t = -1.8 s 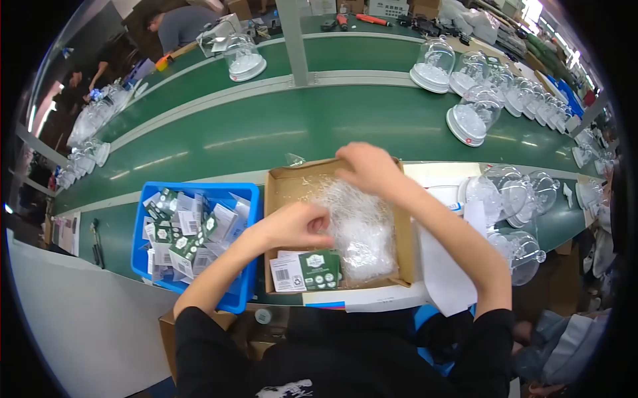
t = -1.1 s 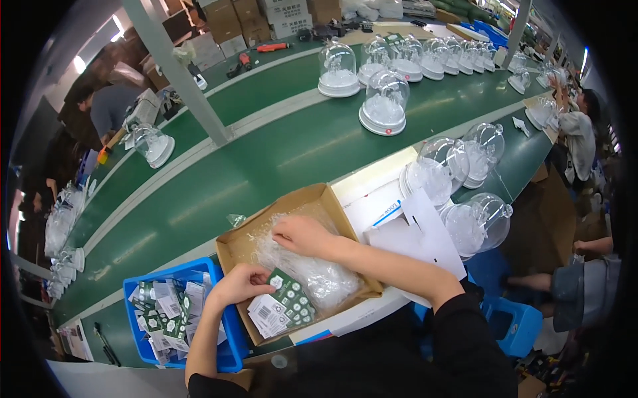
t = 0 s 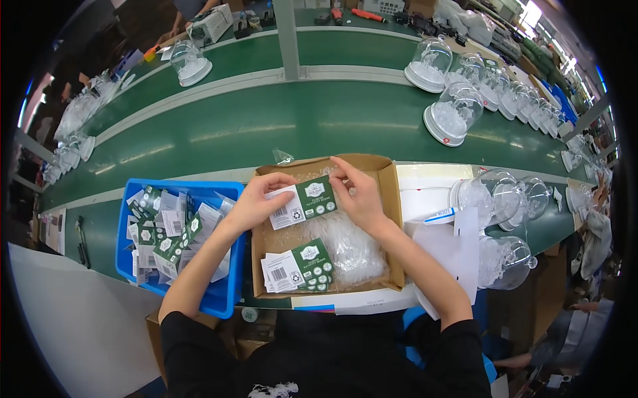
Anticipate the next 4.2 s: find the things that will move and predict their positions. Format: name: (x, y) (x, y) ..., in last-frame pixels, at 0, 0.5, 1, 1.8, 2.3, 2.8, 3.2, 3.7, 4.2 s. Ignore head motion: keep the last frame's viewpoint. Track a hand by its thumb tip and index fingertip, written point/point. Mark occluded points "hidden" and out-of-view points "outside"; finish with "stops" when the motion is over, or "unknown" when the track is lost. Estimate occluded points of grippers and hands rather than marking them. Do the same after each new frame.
green and white folding hang tag: (300, 202) (304, 195) (302, 201) (299, 228) (299, 224) (302, 225) (295, 223) (296, 213) (300, 219)
thin clear plastic loop fastener: (330, 173) (333, 172) hidden hidden hidden (328, 190) (326, 192) (319, 195) (319, 199)
left hand: (291, 196)/(296, 184) (290, 190)/(292, 176) (303, 191)/(301, 175) (315, 200)/(310, 196) (315, 195)/(315, 192) (320, 200)/(317, 196) (310, 200)/(314, 188) (307, 193)/(308, 182) (310, 202)/(312, 189)
right hand: (333, 181)/(332, 161) (337, 171)/(334, 173) (326, 197)/(321, 199) (344, 169)/(337, 173) (350, 163)/(344, 167) (330, 190)/(327, 189) (333, 185)/(330, 189) (324, 195)/(322, 199) (323, 201)/(320, 205)

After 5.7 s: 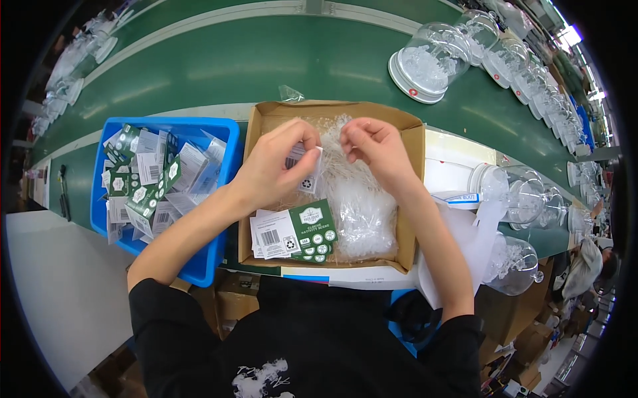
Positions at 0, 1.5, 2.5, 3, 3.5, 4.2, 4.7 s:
green and white folding hang tag: (305, 170) (307, 167) (307, 171) (306, 177) (303, 180) (309, 177) (306, 185)
thin clear plastic loop fastener: (336, 141) (325, 144) (324, 153) stops
left hand: (314, 155)/(308, 149) (310, 148)/(307, 140) (315, 160)/(324, 127) (315, 159)/(325, 124) (315, 157)/(323, 119) (319, 156)/(323, 126) (317, 160)/(321, 126)
right hand: (345, 133)/(338, 138) (334, 150)/(329, 147) (332, 152)/(327, 147) (333, 155)/(327, 150) (330, 155)/(325, 150) (332, 155)/(332, 150) (331, 157)/(330, 153)

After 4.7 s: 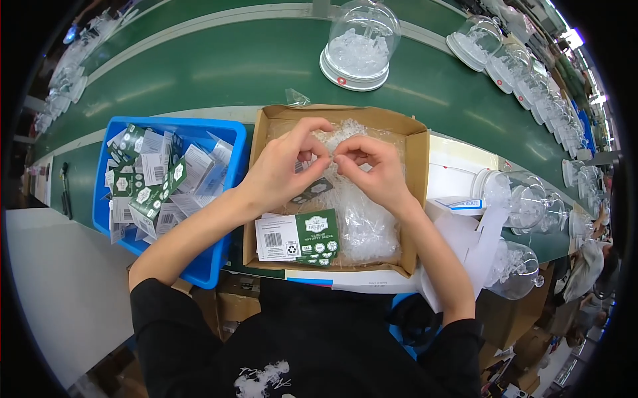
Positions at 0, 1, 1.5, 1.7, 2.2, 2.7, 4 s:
green and white folding hang tag: (313, 189) (308, 197) (308, 195) (307, 193) (323, 167) (302, 74) (309, 12)
thin clear plastic loop fastener: (332, 157) (322, 167) (325, 166) (323, 163) (339, 137) (328, 40) outside
left hand: (325, 164)/(329, 131) (317, 171)/(312, 156) (320, 172)/(312, 161) (321, 168)/(315, 157) (323, 150)/(327, 130) (303, 50)/(308, 34) outside
right hand: (338, 162)/(337, 158) (329, 178)/(329, 172) (331, 177)/(331, 170) (329, 174)/(329, 166) (355, 136)/(350, 138) (347, 46)/(346, 49) outside/(331, 0)

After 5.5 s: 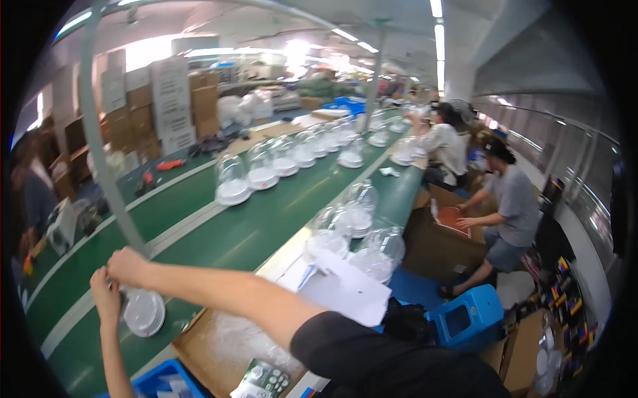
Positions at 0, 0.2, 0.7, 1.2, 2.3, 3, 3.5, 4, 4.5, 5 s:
green and white folding hang tag: hidden hidden (121, 296) hidden (85, 298) (80, 220) (55, 231) stops
clear dome cloche with white base: (141, 306) (141, 306) (141, 306) (141, 306) (96, 294) (91, 214) (42, 283) stops
left hand: (112, 280)/(107, 270) (125, 277)/(118, 266) (121, 276)/(119, 272) (118, 280)/(114, 280) (95, 279)/(88, 279) (89, 226)/(89, 226) (89, 240)/(81, 217) (167, 331)/(167, 307) (179, 348)/(176, 341) (192, 382)/(185, 374)
right hand: (119, 278)/(121, 275) (129, 275)/(130, 271) (123, 272)/(125, 269) (120, 275)/(122, 273) (211, 284)/(207, 249) (211, 297)/(196, 258) (207, 298)/(190, 259) (206, 293)/(191, 256) (208, 302)/(204, 296) (237, 316)/(237, 313)

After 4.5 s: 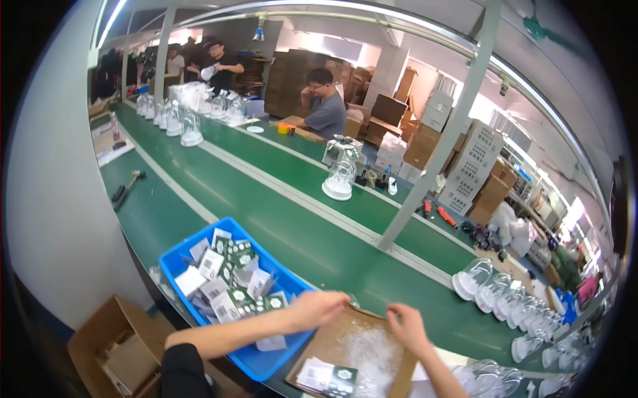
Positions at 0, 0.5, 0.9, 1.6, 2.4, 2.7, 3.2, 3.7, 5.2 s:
green and white folding hang tag: (331, 377) (331, 377) (331, 377) (336, 375) (333, 378) (331, 371) (356, 346) (359, 342) (344, 346)
thin clear plastic loop fastener: hidden hidden hidden (384, 330) (394, 341) (394, 336) (378, 330) hidden hidden
left hand: (343, 306)/(346, 301) (298, 318)/(303, 310) (296, 314)/(300, 304) (348, 367)/(343, 353) (338, 371)/(341, 367) (337, 361)/(337, 359) (365, 331)/(359, 332) (367, 326)/(364, 321) (342, 336)/(343, 335)
right hand: (386, 314)/(387, 308) (377, 340)/(379, 338) (377, 335)/(379, 336) (387, 330)/(388, 336) (408, 328)/(401, 339) (402, 324)/(396, 336) (395, 317)/(384, 330) (375, 329)/(366, 336) (385, 318)/(374, 330)

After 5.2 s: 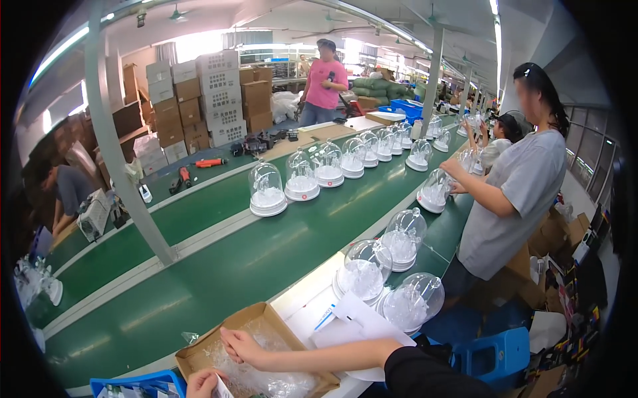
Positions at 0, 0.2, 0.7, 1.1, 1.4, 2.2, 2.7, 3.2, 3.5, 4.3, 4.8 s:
green and white folding hang tag: (221, 388) (223, 390) (229, 396) outside (221, 394) (214, 393) (218, 379) (257, 318) (252, 322) (252, 323) (261, 326)
thin clear plastic loop fastener: hidden hidden hidden hidden (212, 364) (205, 364) (208, 313) (282, 317) (276, 290) (256, 308) (260, 314)
left hand: (215, 378)/(218, 374) (239, 386)/(244, 391) (240, 382)/(243, 380) (238, 382)/(243, 384) (214, 369)/(225, 383) (200, 364)/(211, 379) (207, 364)/(213, 359) (248, 318)/(248, 306) (240, 319)/(239, 309) (244, 319)/(244, 311) (251, 321)/(251, 316)
right hand: (221, 328)/(228, 345) (220, 332)/(227, 347) (215, 352)/(226, 360) (217, 370)/(224, 371) (214, 361)/(223, 365) (209, 365)/(207, 365) (209, 335)/(212, 342) (287, 320)/(287, 323) (270, 308)/(271, 312) (262, 309)/(260, 303) (265, 309)/(263, 311)

